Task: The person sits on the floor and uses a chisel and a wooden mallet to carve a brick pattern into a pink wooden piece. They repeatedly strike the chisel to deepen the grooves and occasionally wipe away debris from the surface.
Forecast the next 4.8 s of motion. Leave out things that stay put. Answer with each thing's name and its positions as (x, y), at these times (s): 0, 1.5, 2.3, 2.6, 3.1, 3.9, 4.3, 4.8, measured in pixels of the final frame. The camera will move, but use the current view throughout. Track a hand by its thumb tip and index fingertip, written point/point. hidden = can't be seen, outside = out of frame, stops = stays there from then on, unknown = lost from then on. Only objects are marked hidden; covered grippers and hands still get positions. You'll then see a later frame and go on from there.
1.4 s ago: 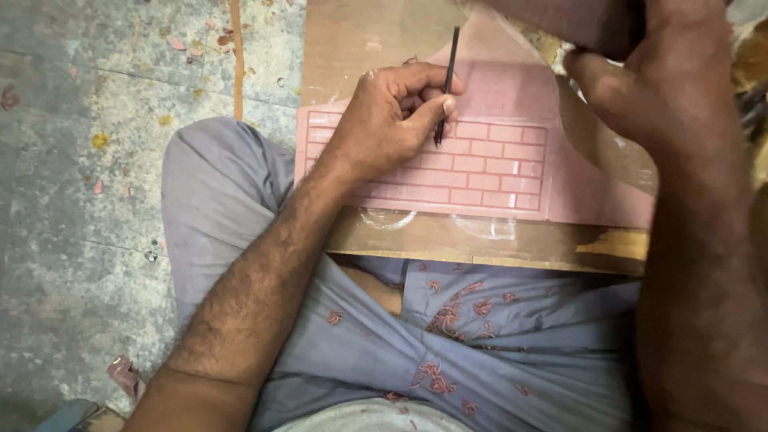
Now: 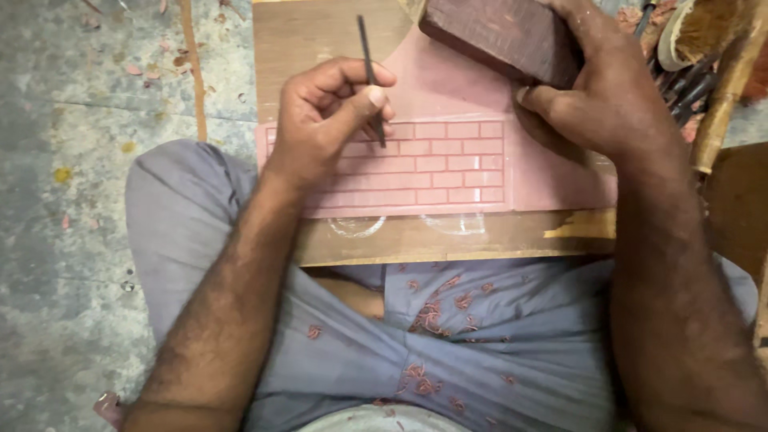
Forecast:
thin metal chisel: (372, 82) (227, 45) (238, 46) (236, 40) (391, 51) (484, 92) stops
dark wooden block mallet: (510, 42) (518, 82) (516, 83) (517, 86) (515, 85) (605, 40) (592, 44) (597, 47)
pink carved wooden piece: (446, 134) (419, 139) stops
brown wooden work board: (438, 126) (419, 131) stops
left hand: (375, 95)/(387, 83) (210, 15)/(233, 24) (229, 21)/(247, 32) (230, 21)/(247, 34) (388, 44)/(400, 40) (488, 110)/(496, 90) (485, 114)/(495, 88) (482, 113)/(492, 88)
right hand: (524, 94)/outside (513, 128)/(531, 66) (511, 132)/(540, 61) (512, 132)/(538, 64) (513, 132)/(538, 65) (580, 85)/(618, 15) (574, 90)/(618, 18) (575, 89)/(616, 24)

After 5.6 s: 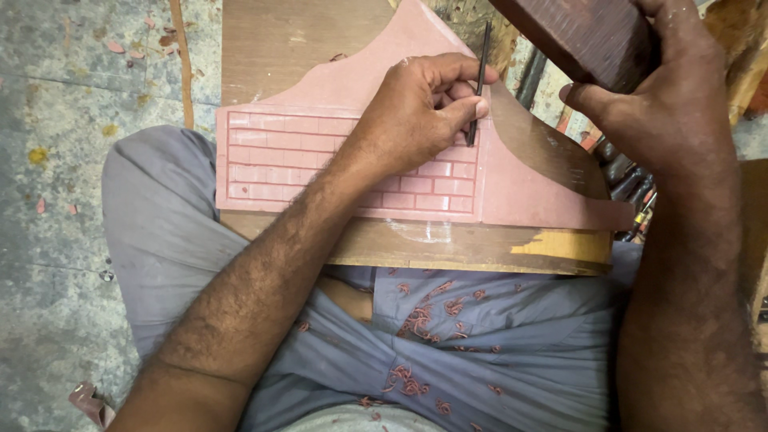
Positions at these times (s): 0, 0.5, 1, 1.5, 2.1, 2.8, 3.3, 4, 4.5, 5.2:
thin metal chisel: (480, 84) (484, 85) (489, 88) (488, 87) (478, 120) (466, 164) (461, 73) (483, 87) (489, 89) (489, 91)
dark wooden block mallet: (583, 36) (607, 36) (626, 35) (643, 35) (607, 41) (603, 46) (616, 43) (635, 44) (649, 44) (670, 47)
left hand: (483, 106)/(494, 77) (486, 107)/(498, 85) (490, 112)/(501, 96) (489, 112)/(500, 96) (443, 160)/(457, 146) (454, 180)/(477, 153) (468, 96)/(474, 78) (486, 112)/(497, 89) (489, 115)/(500, 100) (488, 117)/(494, 109)
right hand: (567, 90)/(616, 2) (583, 84)/(630, 11) (596, 76)/(641, 18) (611, 76)/(656, 29) (587, 86)/(629, 19) (583, 89)/(620, 18) (594, 87)/(633, 26) (609, 81)/(645, 33) (634, 83)/(655, 47) (624, 73)/(639, 70)

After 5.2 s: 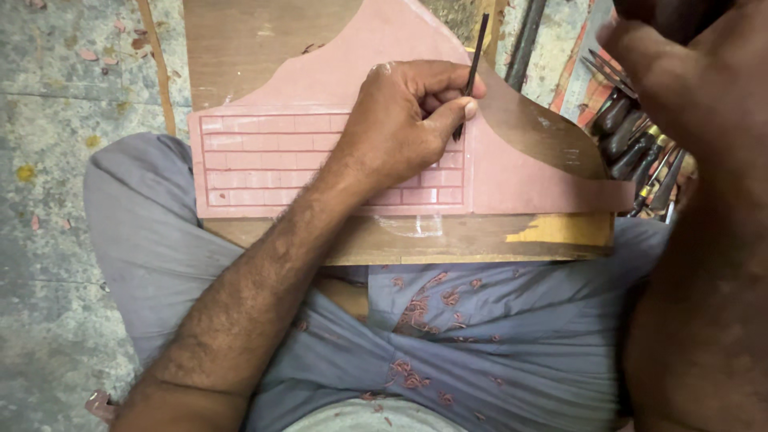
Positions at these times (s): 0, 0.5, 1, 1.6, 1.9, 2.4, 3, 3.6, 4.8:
thin metal chisel: (472, 77) (472, 87) (469, 95) (435, 53) (338, 10) (364, 41) (454, 103) (462, 112) (473, 124)
dark wooden block mallet: (670, 14) (660, 21) (622, 21) (641, 22) (648, 20) (670, 19) (675, 38) (662, 43) (635, 51)
left hand: (472, 104)/(479, 96) (471, 114)/(478, 105) (474, 121)/(478, 110) (446, 61)/(455, 45) (362, 32)/(341, 7) (354, 25)/(364, 26) (458, 129)/(462, 114) (464, 138)/(472, 117) (475, 146)/(482, 136)
right hand: (619, 46)/(636, 42) (617, 51)/(640, 25) (619, 59)/outside (620, 56)/(650, 6) (627, 64)/(665, 8) (645, 53)/(677, 17) (653, 90)/(712, 19) (645, 91)/(696, 27) (614, 85)/(633, 53)

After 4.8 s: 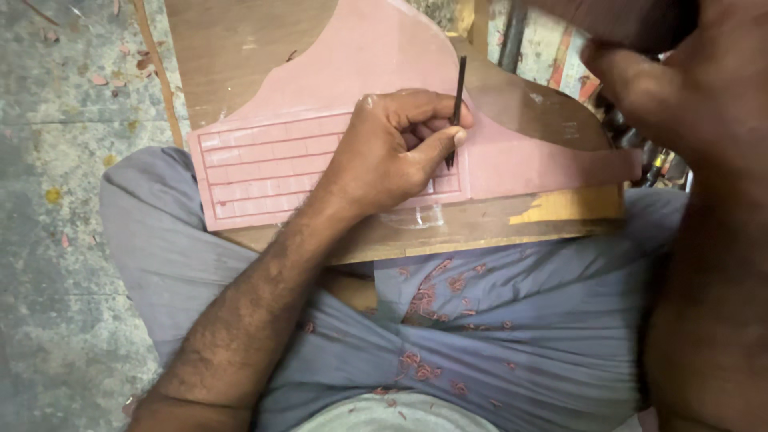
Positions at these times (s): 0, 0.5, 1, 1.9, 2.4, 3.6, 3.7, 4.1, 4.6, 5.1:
thin metal chisel: (457, 112) (464, 119) (461, 124) (396, 95) (211, 66) (198, 67) (198, 68) (211, 69) (145, 83) (220, 70)
dark wooden block mallet: (624, 19) (593, 17) (578, 7) outside outside outside outside outside outside outside
pink carved wooden piece: (391, 125) (391, 125) (391, 125) (391, 125) (391, 125) (405, 127) (404, 128) (420, 126) (405, 129) (405, 129)
brown wooden work board: (390, 115) (390, 115) (390, 115) (390, 115) (390, 115) (404, 118) (404, 117) (418, 117) (411, 118) (411, 118)
left hand: (461, 135)/(468, 123) (470, 138)/(476, 129) (474, 147)/(480, 137) (412, 119)/(421, 123) (195, 27)/(218, 47) (185, 40)/(206, 62) (187, 46)/(209, 65) (204, 49)/(226, 71) (115, 50)/(160, 69) (194, 37)/(237, 58)
right hand: (604, 58)/(622, 22) (613, 49)/(639, 7) (602, 67)/outside (590, 71)/outside (586, 80)/outside (585, 61)/outside (591, 54)/outside (603, 38)/outside (599, 25)/outside outside

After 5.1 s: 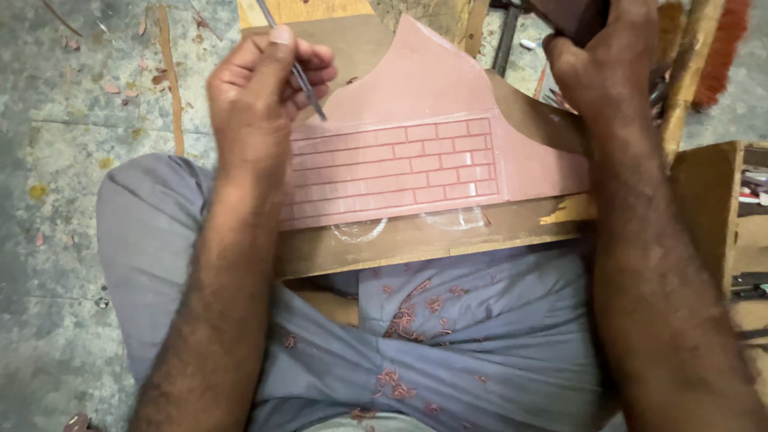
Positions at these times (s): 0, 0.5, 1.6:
thin metal chisel: (292, 60) (375, 61) (370, 68)
dark wooden block mallet: (574, 17) (574, 4) outside
left hand: (280, 31)/(307, 53) (391, 79)/(395, 68) (378, 89)/(382, 71)
right hand: (565, 41)/outside (554, 28)/outside (563, 25)/outside

